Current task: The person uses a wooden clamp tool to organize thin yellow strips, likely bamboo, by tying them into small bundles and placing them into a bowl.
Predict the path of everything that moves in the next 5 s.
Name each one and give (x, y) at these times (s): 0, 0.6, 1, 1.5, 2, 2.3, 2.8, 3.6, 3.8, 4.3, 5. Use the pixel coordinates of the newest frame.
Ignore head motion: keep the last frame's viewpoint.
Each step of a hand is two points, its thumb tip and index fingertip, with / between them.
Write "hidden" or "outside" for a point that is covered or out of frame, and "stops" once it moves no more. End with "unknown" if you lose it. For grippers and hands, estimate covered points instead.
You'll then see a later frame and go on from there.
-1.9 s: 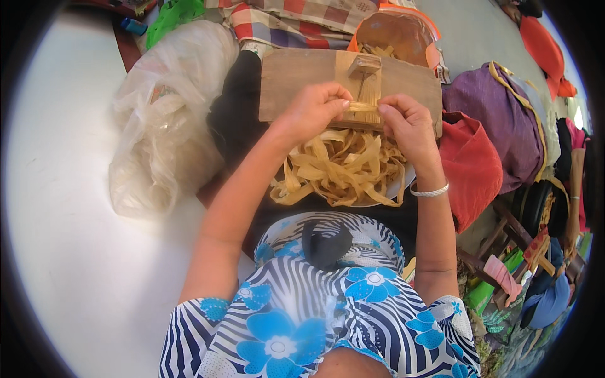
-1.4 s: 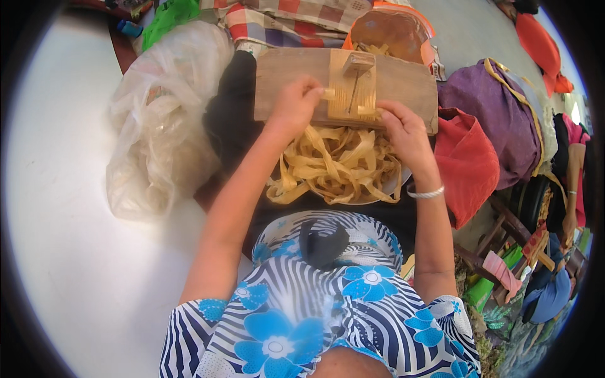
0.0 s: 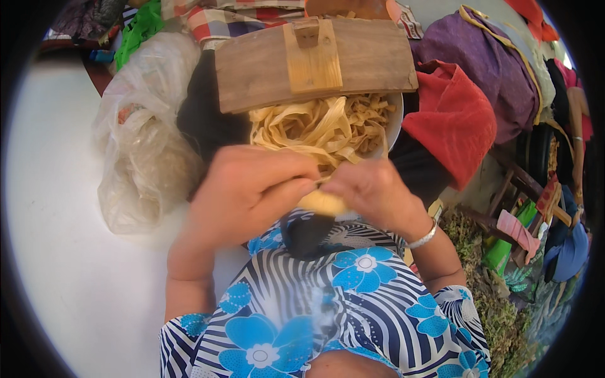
long yellow strip: (321, 200) (346, 113) (345, 128) (340, 113) (334, 123) (341, 121) (331, 111) (297, 67) (324, 92) (342, 158) (340, 128)
left hand: (312, 189)/(309, 173) (345, 137)/(351, 128) (341, 140)/(343, 122) (335, 111)/(334, 117) (316, 133)/(315, 127) (333, 124)/(330, 120) (317, 111)/(318, 110) (287, 69)/(286, 68) (312, 90)/(315, 94) (327, 112)/(339, 125) (328, 136)/(334, 118)
right hand: (327, 193)/(333, 189) (349, 114)/(344, 103) (342, 126)/(329, 132) (344, 125)/(340, 118) (377, 100)/(375, 86) (351, 120)/(343, 115) (346, 113)/(339, 99) (345, 73)/(342, 66) (344, 92)/(343, 81) (327, 156)/(314, 164) (336, 133)/(328, 141)

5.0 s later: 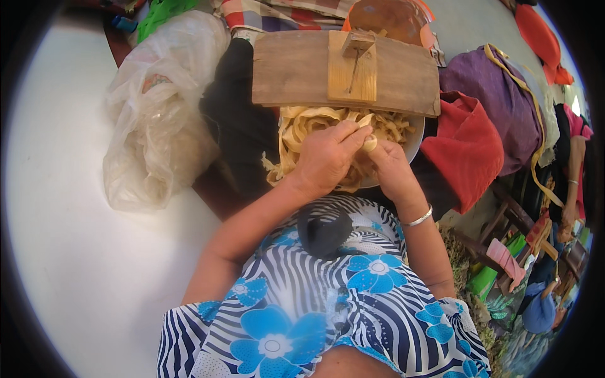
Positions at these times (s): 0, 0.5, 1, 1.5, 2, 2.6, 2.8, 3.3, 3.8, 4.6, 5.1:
long yellow strip: (368, 140) (370, 125) (369, 127) (361, 100) (324, 77) (355, 158) (380, 130) (371, 127) (372, 132) (368, 124) (358, 94)
left hand: (357, 145)/(366, 130) (363, 129)/(366, 127) (356, 138)/(348, 136) (338, 93)/(341, 99) (317, 73)/(314, 74) (351, 112)/(345, 122) (363, 136)/(372, 138) (355, 141)/(362, 121) (374, 146)/(372, 131) (363, 136)/(365, 129) (340, 88)/(343, 92)
right hand: (363, 143)/(353, 149) (382, 129)/(380, 126) (378, 134)/(375, 133) (392, 110)/(392, 122) (396, 114)/(402, 108) (352, 158)/(350, 166) (367, 123)/(354, 114) (371, 129)/(369, 117) (369, 140)/(364, 133) (379, 133)/(373, 123) (381, 92)/(377, 88)

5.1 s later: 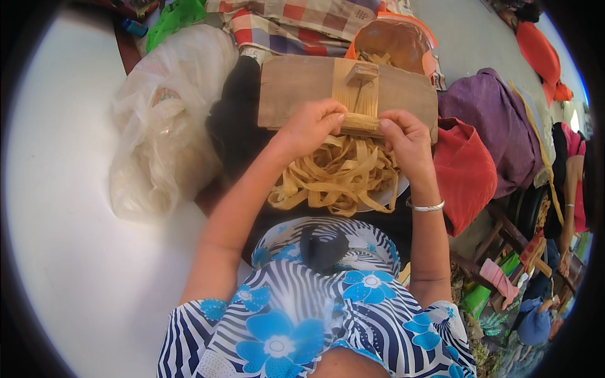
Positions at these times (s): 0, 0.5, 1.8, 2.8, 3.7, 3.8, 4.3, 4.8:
long yellow strip: (360, 123) (324, 92) (379, 205) (211, 166) (328, 200) (351, 217) (369, 214) (335, 187)
left hand: (344, 116)/(346, 120) (311, 93)/(314, 90) (372, 207)/(374, 198) (103, 175)/(114, 153) (183, 150)/(181, 148) (181, 151)/(179, 149) (343, 199)/(347, 172) (234, 160)/(241, 160)
right hand: (382, 121)/(378, 118) (389, 132)/(384, 123) (389, 216)/(386, 206) (401, 158)/(411, 136) (455, 209)/(456, 200) (501, 205)/(507, 197) (383, 211)/(383, 206) (434, 225)/(439, 222)

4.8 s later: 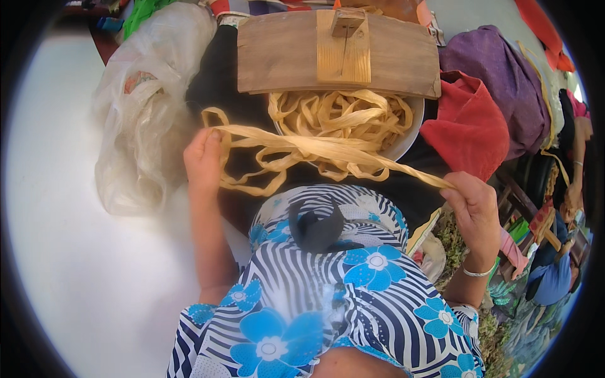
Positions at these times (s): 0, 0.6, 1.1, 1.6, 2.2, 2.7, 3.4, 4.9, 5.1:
long yellow strip: (326, 151) (376, 168) (357, 143) (282, 139) (361, 127) (350, 134) (377, 99) (369, 111) (364, 109)
left hand: (217, 135)/(224, 133) (372, 182)/(381, 139) (346, 153)/(345, 144) (349, 118)/(347, 108) (372, 134)/(374, 111) (350, 92)/(341, 97) (362, 107)/(368, 95) (357, 113)/(359, 104) (355, 112)/(350, 114)
right hand: (443, 190)/(448, 186) (391, 167)/(390, 160) (383, 111)/(385, 104) (325, 132)/(318, 124) (366, 137)/(370, 136) (364, 144)/(371, 160) (380, 96)/(379, 94) (372, 122)/(364, 105) (381, 111)/(370, 89)

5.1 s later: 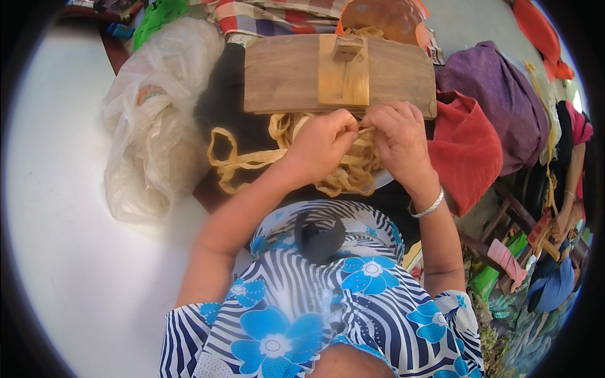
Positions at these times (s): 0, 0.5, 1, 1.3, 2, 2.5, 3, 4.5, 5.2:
long yellow strip: (364, 129) (365, 128) (348, 86) (321, 75) (321, 180) (312, 129) (349, 143) (349, 93) (333, 106)
left hand: (356, 133)/(351, 135) (355, 122)/(355, 126) (333, 78)/(332, 78) (319, 84)/(325, 78) (334, 123)/(336, 136) (309, 152)/(316, 147) (352, 155)/(352, 133) (330, 89)/(331, 95) (331, 112)/(333, 110)
right hand: (380, 131)/(370, 111) (372, 132)/(367, 124) (370, 84)/(367, 82) (386, 112)/(378, 101) (314, 177)/(299, 183) (323, 134)/(326, 131) (347, 142)/(336, 137) (377, 90)/(371, 93) (396, 139)/(394, 136)

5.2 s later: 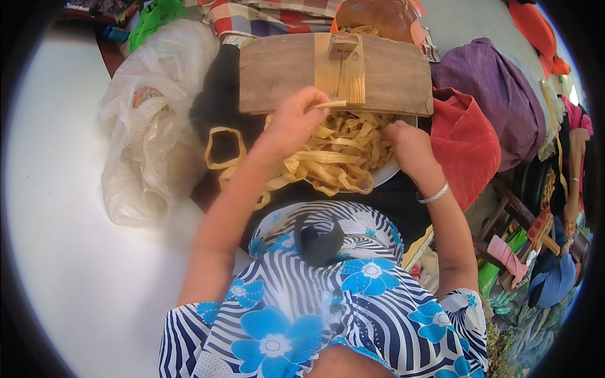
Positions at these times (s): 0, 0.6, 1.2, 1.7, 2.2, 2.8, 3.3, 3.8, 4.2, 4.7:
long yellow strip: (329, 105) (381, 135) (370, 133) (375, 139) (377, 119) (365, 139) (365, 133) (364, 143) (363, 127) (357, 123)
left hand: (327, 111)/(329, 109) (383, 148)/(378, 138) (363, 144)/(360, 134) (367, 151)/(356, 151) (372, 141)/(384, 115) (358, 144)/(361, 129) (361, 165)/(363, 165) (354, 149)/(365, 132) (358, 126)/(354, 129) (344, 137)/(347, 131)
right hand: (393, 137)/(390, 134) (390, 141)/(391, 141) (400, 146)/(397, 133) (377, 144)/(387, 149) (375, 115)/(371, 97) (363, 132)/(346, 141) (369, 133)/(368, 125) (362, 139)/(348, 134) (368, 132)/(365, 124) (370, 123)/(364, 113)

